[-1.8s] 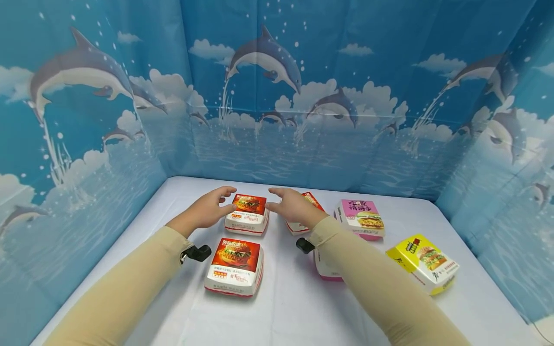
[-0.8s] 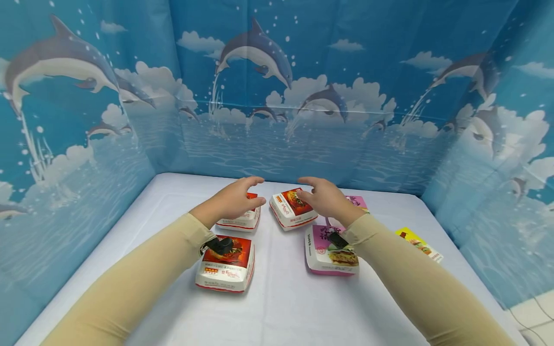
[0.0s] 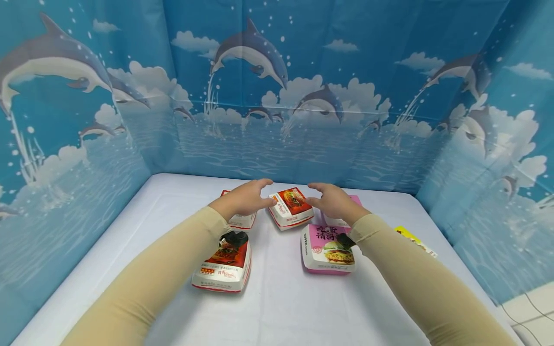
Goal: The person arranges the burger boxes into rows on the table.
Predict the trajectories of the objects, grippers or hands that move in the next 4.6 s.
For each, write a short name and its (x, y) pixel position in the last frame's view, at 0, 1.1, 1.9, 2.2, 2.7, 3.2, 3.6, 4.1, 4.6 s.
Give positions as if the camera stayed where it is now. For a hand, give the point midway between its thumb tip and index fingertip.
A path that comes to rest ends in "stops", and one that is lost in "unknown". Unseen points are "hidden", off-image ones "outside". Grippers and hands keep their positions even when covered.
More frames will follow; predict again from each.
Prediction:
left hand: (284, 192) (291, 198) (292, 203) (293, 203) (292, 208) stops
right hand: (314, 192) (314, 202) (312, 205) (312, 206) (312, 208) (310, 209) stops

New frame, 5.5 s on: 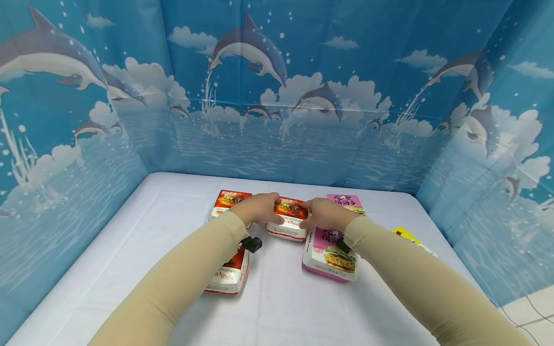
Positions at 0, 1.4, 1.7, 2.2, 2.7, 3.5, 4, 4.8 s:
left hand: (290, 212) (288, 214) (288, 213) (288, 213) (288, 213) (290, 207) (290, 207) (326, 231)
right hand: (307, 214) (306, 214) (306, 214) (306, 213) (306, 213) (314, 209) (323, 211) (341, 227)

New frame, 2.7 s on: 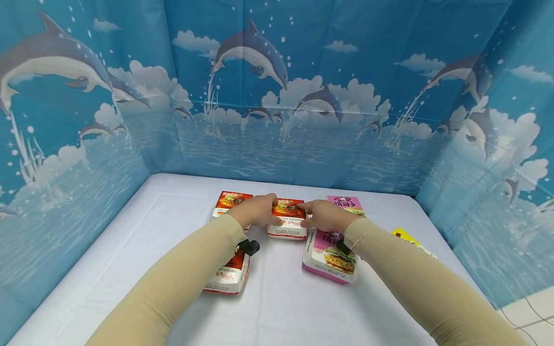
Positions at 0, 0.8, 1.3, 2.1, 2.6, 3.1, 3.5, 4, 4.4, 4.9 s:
left hand: (288, 214) (290, 208) (290, 208) (326, 231) (339, 250) stops
right hand: (306, 214) (314, 210) (323, 212) (341, 228) (342, 234) (343, 242) stops

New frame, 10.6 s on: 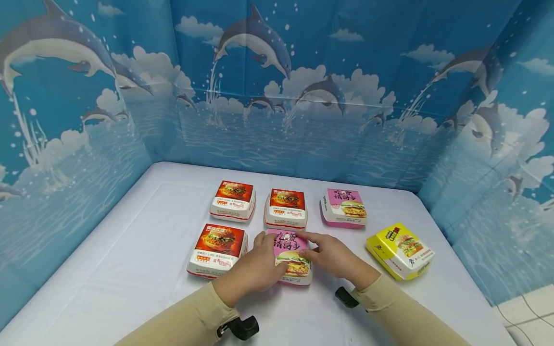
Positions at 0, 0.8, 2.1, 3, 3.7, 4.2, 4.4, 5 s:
left hand: (290, 250) (289, 249) (290, 248) (290, 249) (290, 247) (294, 243) (301, 240) (335, 222)
right hand: (306, 244) (306, 244) (306, 243) (305, 243) (307, 242) (315, 239) (322, 234) (353, 211)

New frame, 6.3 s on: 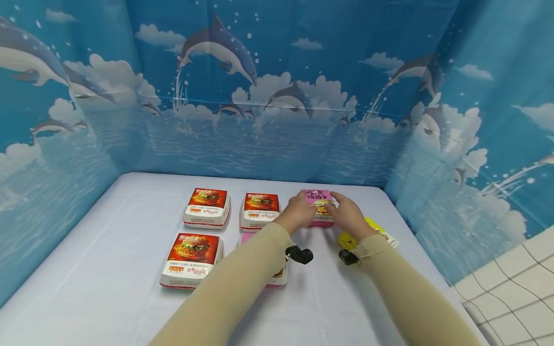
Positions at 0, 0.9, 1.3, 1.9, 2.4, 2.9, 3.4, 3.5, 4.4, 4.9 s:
left hand: (318, 198) (315, 202) (315, 202) (316, 203) (317, 202) (316, 202) (314, 206) (313, 207) (311, 212) (310, 212)
right hand: (336, 199) (336, 205) (336, 205) (337, 205) (336, 204) (335, 204) (334, 208) (333, 209) (331, 214) (330, 214)

